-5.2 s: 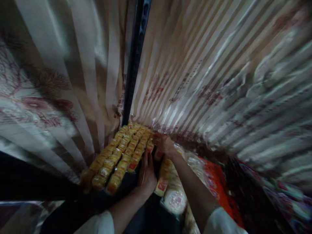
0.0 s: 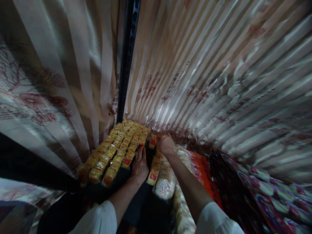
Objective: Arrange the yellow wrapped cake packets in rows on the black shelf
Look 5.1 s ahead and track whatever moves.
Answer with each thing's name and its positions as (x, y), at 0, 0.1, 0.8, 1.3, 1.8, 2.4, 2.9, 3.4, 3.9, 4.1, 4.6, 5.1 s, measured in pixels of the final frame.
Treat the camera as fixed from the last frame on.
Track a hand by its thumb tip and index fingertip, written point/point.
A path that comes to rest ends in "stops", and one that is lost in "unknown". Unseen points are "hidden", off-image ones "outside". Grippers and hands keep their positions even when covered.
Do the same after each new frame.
yellow wrapped cake packet: (153, 142) (154, 141) (151, 144) (150, 145) hidden hidden hidden (152, 145) (143, 142) stops
left hand: (142, 160)/(145, 148) (142, 160)/(145, 148) (142, 160)/(146, 148) (143, 160)/(147, 149) (142, 160)/(147, 149) (143, 160)/(147, 149) (142, 159)/(146, 149) (144, 160)/(148, 151) (140, 170)/(144, 156) (139, 169)/(142, 155) (140, 166)/(142, 152) (138, 172)/(143, 158)
right hand: (157, 137)/(155, 134) (159, 139)/(156, 137) (152, 141)/(151, 137) (150, 141)/(150, 137) (148, 140)/(151, 138) (148, 142)/(150, 139) (147, 142)/(151, 137) (153, 138)/(156, 137) (142, 145)/(143, 143) (140, 146)/(143, 138) (143, 147)/(145, 139) (142, 146)/(145, 137)

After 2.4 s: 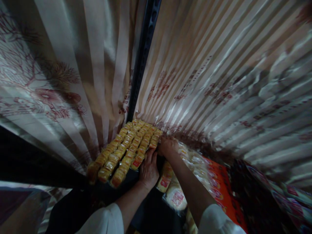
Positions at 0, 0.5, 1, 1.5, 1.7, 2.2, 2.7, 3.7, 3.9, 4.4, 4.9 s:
yellow wrapped cake packet: hidden hidden (164, 149) (154, 145) (153, 145) (152, 146) (152, 145) (152, 148) (150, 149) (146, 154) (147, 154)
left hand: (152, 163)/(157, 153) (152, 162)/(156, 152) (154, 164)/(159, 155) (149, 174)/(154, 160) (149, 173)/(152, 157) (150, 170)/(153, 154) (148, 176)/(153, 161) (139, 182)/(142, 163) stops
right hand: (159, 144)/(161, 141) (158, 144)/(161, 139) (165, 141)/(168, 139) (152, 148)/(154, 145) (151, 148)/(154, 140) (153, 150)/(156, 141) (153, 149)/(156, 139) (152, 150)/(154, 139) (152, 149)/(154, 138) (146, 141)/(141, 140) (144, 140)/(143, 142)

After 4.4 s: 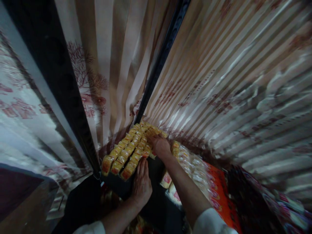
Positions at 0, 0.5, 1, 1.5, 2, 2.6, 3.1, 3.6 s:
right hand: (153, 141)/(148, 140) (151, 141)/(150, 142) (152, 140)/(150, 139) (154, 138)/(153, 138) (155, 144)/(148, 138) (152, 142)/(148, 141) (155, 142)/(147, 137) (160, 138)/(156, 135)

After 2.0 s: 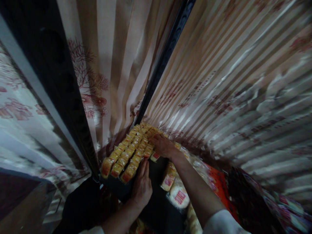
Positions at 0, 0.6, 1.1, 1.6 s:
right hand: (156, 146)/(149, 140) (153, 144)/(149, 143) (156, 144)/(148, 139) (161, 140)/(157, 137)

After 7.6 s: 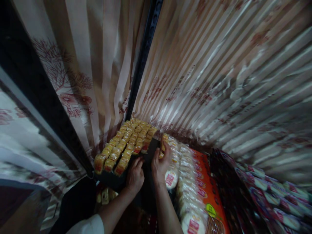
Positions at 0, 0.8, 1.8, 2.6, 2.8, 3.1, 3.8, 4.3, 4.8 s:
yellow wrapped cake packet: (161, 155) (154, 162) (144, 161) (143, 159) (143, 161) (143, 160) (145, 161) (139, 154) (137, 152)
yellow wrapped cake packet: (163, 148) (158, 159) (147, 151) (144, 149) (145, 148) (145, 148) (144, 153) stops
left hand: (139, 169)/(145, 160) (151, 171)/(152, 160) (140, 166)/(141, 158) (140, 166)/(139, 158) (140, 166)/(139, 158) (140, 166)/(139, 158) (140, 168)/(142, 157) (136, 176)/(139, 160) (135, 174)/(137, 160)
right hand: (159, 149)/(162, 142) (157, 165)/(157, 157) (149, 153)/(150, 148) (146, 150)/(148, 149) (146, 149)/(148, 144) (146, 149)/(148, 142) (144, 165)/(145, 159) (139, 157)/(142, 155) (138, 157)/(140, 156)

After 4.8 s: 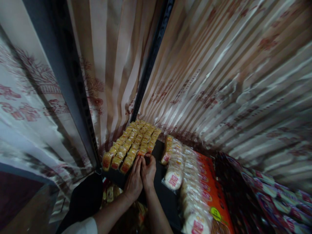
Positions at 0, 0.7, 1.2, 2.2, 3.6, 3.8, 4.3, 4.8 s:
yellow wrapped cake packet: (166, 158) (168, 159) (166, 159) (148, 152) (147, 156) stops
yellow wrapped cake packet: (168, 149) (168, 149) (168, 149) (168, 149) (166, 157) (158, 164) (141, 159) (142, 161)
left hand: (140, 173)/(142, 159) (139, 174)/(144, 159) (140, 173)/(144, 160) (146, 169)/(151, 160) (145, 171)/(151, 163) (143, 180)/(150, 170) (138, 181)/(142, 167) (138, 178)/(141, 163)
right hand: (144, 157)/(145, 156) (167, 154)/(168, 150) (166, 155)/(171, 152) (151, 151)/(151, 150) (169, 153)/(170, 149) (160, 159)/(161, 154) (140, 157)/(143, 152) (143, 161)/(143, 157)

